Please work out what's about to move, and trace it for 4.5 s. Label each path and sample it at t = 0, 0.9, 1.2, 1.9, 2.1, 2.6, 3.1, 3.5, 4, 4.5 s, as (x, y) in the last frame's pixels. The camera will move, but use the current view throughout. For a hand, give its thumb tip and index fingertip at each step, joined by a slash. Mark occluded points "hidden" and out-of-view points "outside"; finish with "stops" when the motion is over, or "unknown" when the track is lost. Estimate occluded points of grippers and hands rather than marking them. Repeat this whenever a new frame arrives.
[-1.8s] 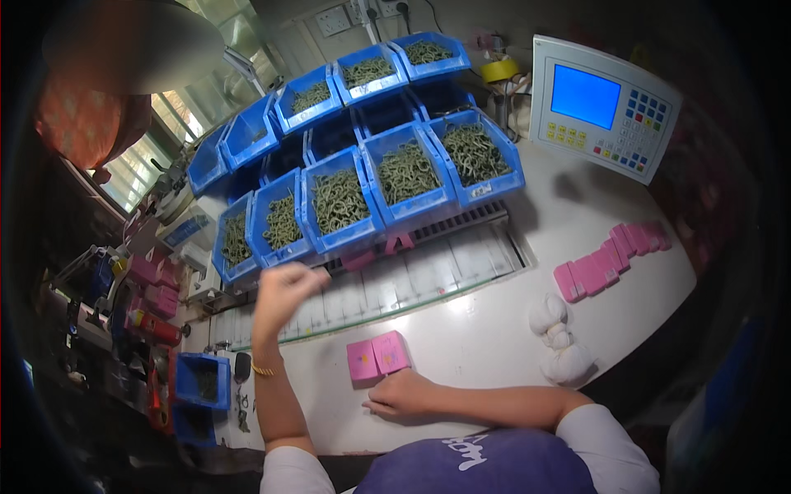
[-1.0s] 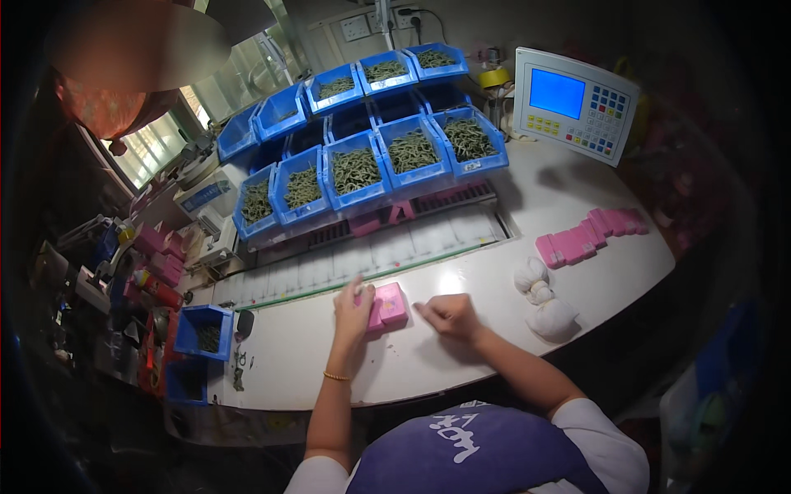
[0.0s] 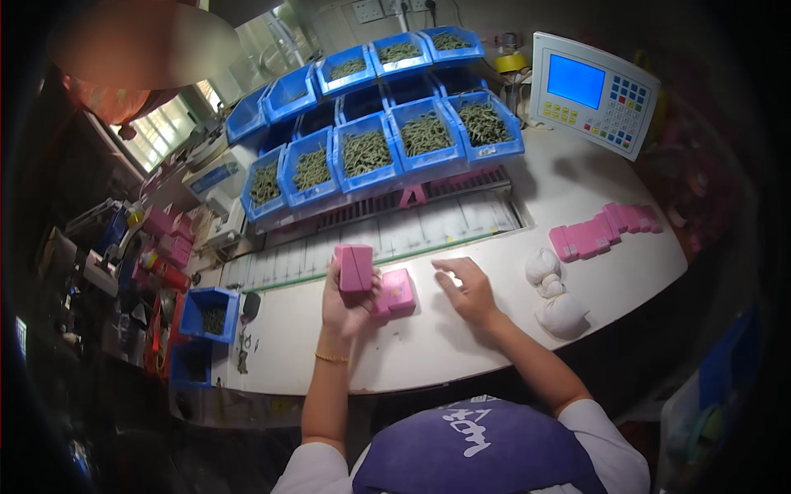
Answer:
pink rubber mold: (355, 269) (413, 365) (358, 349) (281, 251) (280, 254) (277, 269) stops
pink rubber mold: (413, 195) (413, 195) (413, 195) (413, 195) (413, 195) (403, 196) (408, 228) (453, 335) (444, 351) (452, 356)
left hand: (339, 261)/(362, 261) (446, 371)/(420, 321) (398, 343)/(366, 321) (297, 253)/(274, 246) (321, 242)/(291, 227) (407, 205)/(404, 207) (398, 223)/(404, 222) (438, 333)/(451, 335) (430, 344)/(455, 339) (423, 332)/(462, 329)
right hand: (432, 278)/(435, 268) (475, 291)/(446, 309) (458, 296)/(447, 313) (445, 318)/(443, 324) (442, 320)/(442, 323) (434, 319)/(435, 324) (449, 304)/(453, 291) (458, 323)/(455, 294) (460, 341)/(455, 307) (450, 380)/(451, 323)

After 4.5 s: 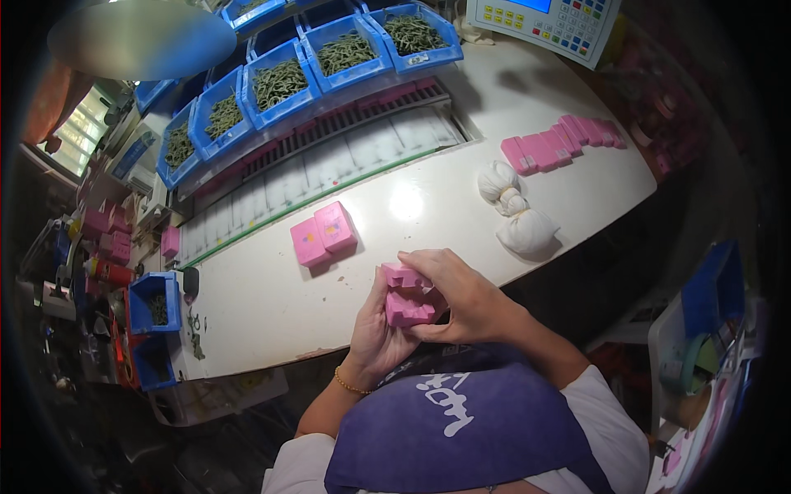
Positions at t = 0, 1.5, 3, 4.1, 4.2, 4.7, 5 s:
pink rubber mold: (409, 296) (418, 291) (414, 286) (229, 197) (234, 197) (176, 236) (176, 236)
pink rubber mold: (334, 227) (334, 227) (334, 227) (334, 227) (334, 227) (334, 227) (384, 250)
left hand: (374, 270)/(419, 260) (418, 312)/(391, 279) (410, 310)/(394, 270) (256, 196)/(240, 188) (247, 193)/(233, 189) (343, 232)/(310, 192) (399, 276)/(376, 220)
right hand: (415, 323)/(403, 255) (422, 315)/(438, 294) (421, 313)/(421, 270) (447, 270)/(446, 265) (448, 270)/(448, 265) (446, 269)/(445, 262) (437, 273)/(428, 249)

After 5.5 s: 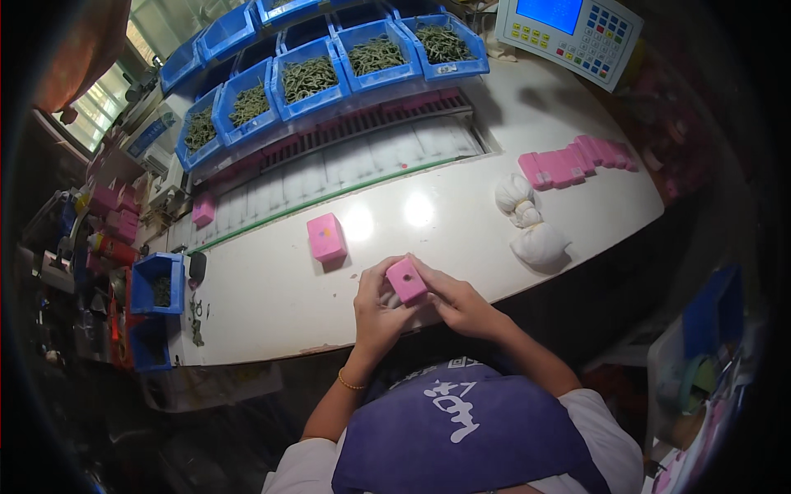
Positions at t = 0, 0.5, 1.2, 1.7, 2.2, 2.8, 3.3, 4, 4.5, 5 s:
pink rubber mold: (407, 280) (420, 289) (421, 289) (422, 289) (420, 288) (419, 288) (421, 288) (418, 285) stops
left hand: (423, 298)/(397, 257) (436, 310)/(419, 269) (434, 309)/(421, 269) (431, 308)/(418, 274) (433, 309)/(419, 276) (434, 305)/(418, 279) (436, 304)/(416, 282) (433, 299)/(414, 275) (435, 304)/(414, 273) (418, 297)/(412, 282)
right hand: (427, 294)/(413, 257) (434, 291)/(412, 265) (428, 291)/(411, 275) (435, 287)/(418, 271) (430, 296)/(421, 269) (433, 313)/(426, 278) (434, 303)/(432, 268) (430, 304)/(427, 275) (432, 301)/(430, 273) (421, 311)/(418, 247)

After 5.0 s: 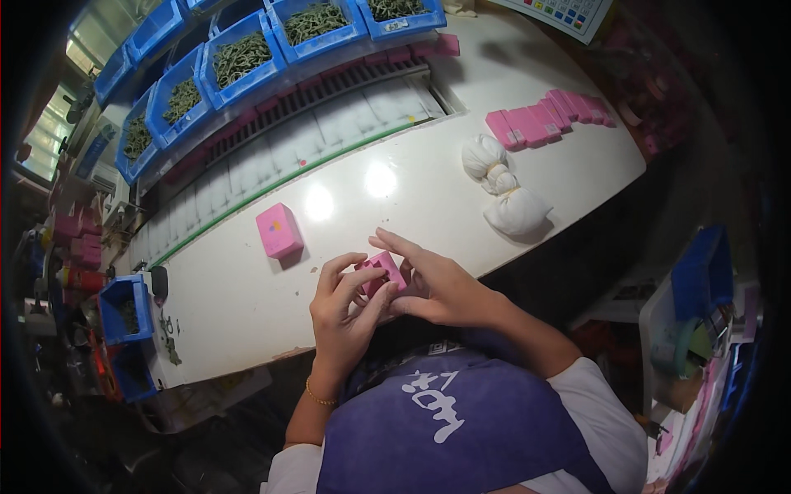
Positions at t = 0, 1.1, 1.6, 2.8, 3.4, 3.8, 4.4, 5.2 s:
pink rubber mold: (382, 273) (392, 276) (387, 275) (385, 268) (395, 291) (385, 288) (411, 278) (391, 287)
dark green wax ring: hidden hidden (394, 279) (399, 261) (399, 286) (389, 283) (399, 282) (408, 281)
left hand: (388, 287)/(379, 270) (379, 283)/(371, 276) (373, 278)/(368, 275) (383, 285)/(364, 265) (408, 324)/(401, 262) (403, 311)/(391, 251) (388, 306)/(393, 289) (401, 310)/(403, 245)
right hand: (393, 302)/(381, 230) (396, 298)/(382, 255) (403, 297)/(389, 252) (413, 253)/(407, 225) (416, 229)/(392, 227) (409, 237)/(393, 226) (391, 236)/(377, 233) (380, 250)/(375, 251)

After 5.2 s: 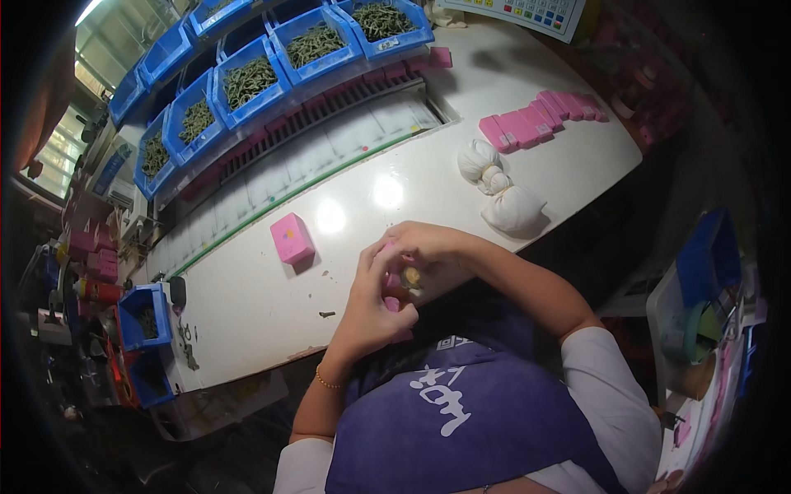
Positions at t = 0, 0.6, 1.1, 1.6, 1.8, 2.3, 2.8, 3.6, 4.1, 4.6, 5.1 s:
pink rubber mold: (397, 288) (393, 288) (395, 301) (401, 286) (392, 286) (377, 264) (381, 248) (375, 258) (391, 276) (382, 273) (403, 272)
dark green wax ring: (412, 279) (396, 266) (406, 237) (415, 210) stops
white cloth powder pouch: (499, 186) (499, 186) (499, 186) (499, 186) (499, 186) (471, 215) (419, 253) (481, 253) (421, 244) (504, 191) (504, 191)
left hand: (406, 307)/(405, 245) (404, 298)/(397, 244) (408, 301)/(406, 247) (406, 302)/(406, 244) (403, 306)/(392, 238) (406, 304)/(367, 216) (414, 293)/(369, 209) (426, 324)/(362, 218) (422, 314)/(367, 216) (372, 249)/(382, 228) (393, 285)/(403, 246)
right hand: (386, 254)/(382, 256) (410, 264)/(402, 233) (418, 278)/(404, 258) (425, 223)/(420, 206) (459, 206)/(453, 174) (482, 249)/(460, 217) (441, 265)/(401, 247) (489, 284)/(478, 245) (439, 273)/(401, 257) (471, 263)/(445, 204) (422, 304)/(410, 233)

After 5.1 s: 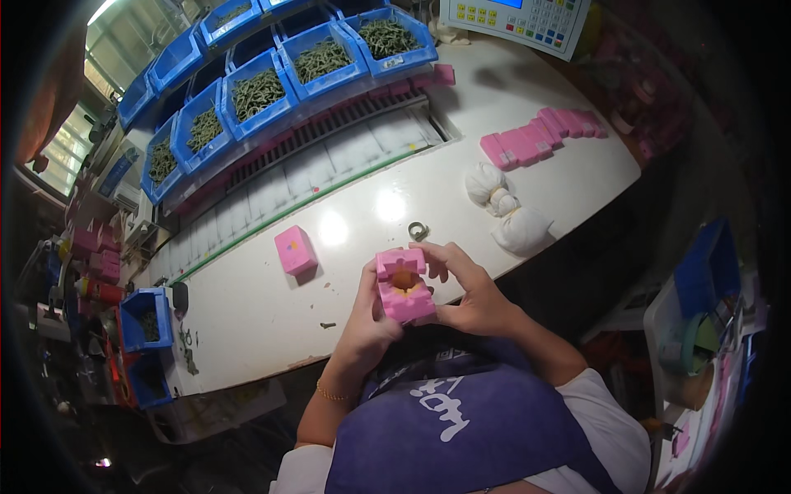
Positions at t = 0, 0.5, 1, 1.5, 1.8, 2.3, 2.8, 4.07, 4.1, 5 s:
pink rubber mold: (404, 284) (400, 295) (403, 304) (413, 308) (409, 315) (398, 316) (247, 304) (195, 224) stops
dark green wax ring: (418, 231) (418, 231) (418, 231) (418, 231) (418, 231) (418, 231) (418, 231) (418, 231) (418, 231) (409, 249)
left hand: (394, 297)/(405, 259) (431, 320)/(409, 270) (422, 324)/(408, 280) (419, 336)/(410, 291) (422, 347)/(417, 294) (417, 340)/(415, 281) (272, 296)/(249, 276) (398, 366)/(388, 350) (399, 365)/(388, 349) (391, 310)/(388, 291)
right hand: (421, 316)/(411, 247) (425, 311)/(411, 263) (430, 319)/(418, 278) (424, 306)/(418, 292) (420, 308)/(425, 299) (403, 296)/(409, 293) (385, 281)/(375, 262) (365, 315)/(355, 297) (367, 317)/(356, 299) (414, 250)/(414, 245)

